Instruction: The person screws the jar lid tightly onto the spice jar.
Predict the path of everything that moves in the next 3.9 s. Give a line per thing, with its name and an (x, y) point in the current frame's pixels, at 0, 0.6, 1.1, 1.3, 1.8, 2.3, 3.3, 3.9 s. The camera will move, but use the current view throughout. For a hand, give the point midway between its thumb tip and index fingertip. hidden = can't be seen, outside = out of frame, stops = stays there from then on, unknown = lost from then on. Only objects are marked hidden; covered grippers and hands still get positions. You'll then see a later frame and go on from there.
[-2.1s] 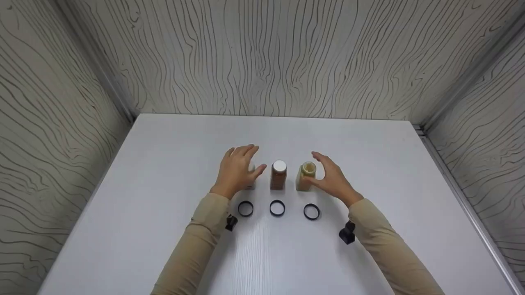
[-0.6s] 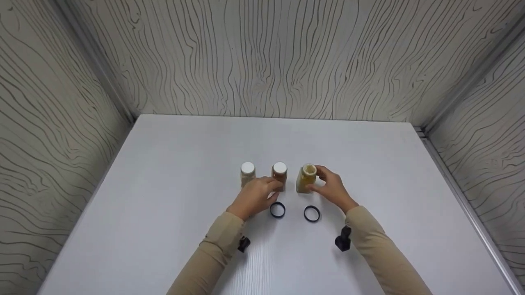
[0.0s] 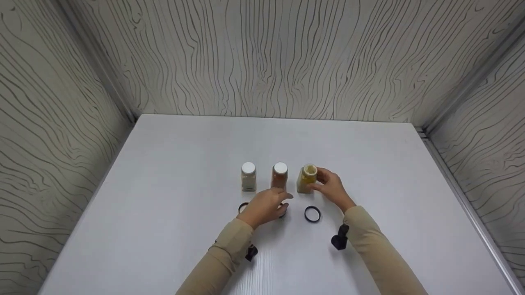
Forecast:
left hand: (297, 208) (309, 217) (311, 216) (311, 215) (314, 219) (320, 222) (321, 222) (319, 218)

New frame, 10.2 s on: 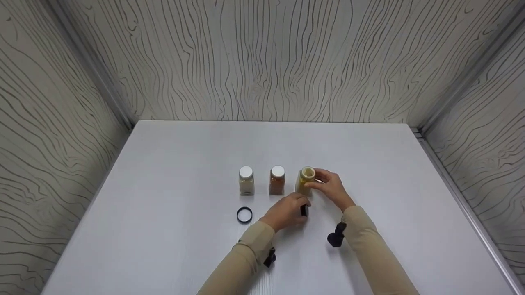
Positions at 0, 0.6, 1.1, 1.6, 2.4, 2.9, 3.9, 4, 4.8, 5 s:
black jar lid: (304, 211) (304, 211) (304, 211) (305, 211) (305, 210) (305, 209) (303, 205) (303, 203) (303, 193) (302, 190)
left hand: (314, 218) (315, 220) (316, 219) (315, 220) (316, 219) (314, 218) (313, 213) (313, 212) (313, 199) (313, 198)

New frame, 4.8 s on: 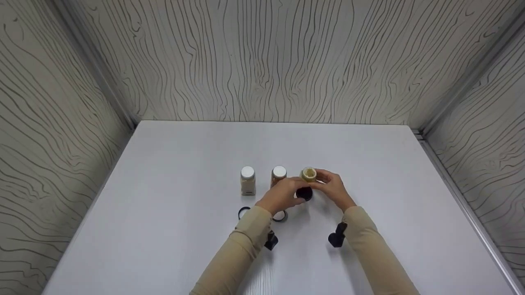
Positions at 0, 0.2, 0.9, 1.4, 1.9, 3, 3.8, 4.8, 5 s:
black jar lid: (304, 193) (304, 191) (304, 186) (305, 179) (307, 175) stops
left hand: (314, 200) (314, 199) (314, 193) (315, 187) (316, 184) (319, 180) stops

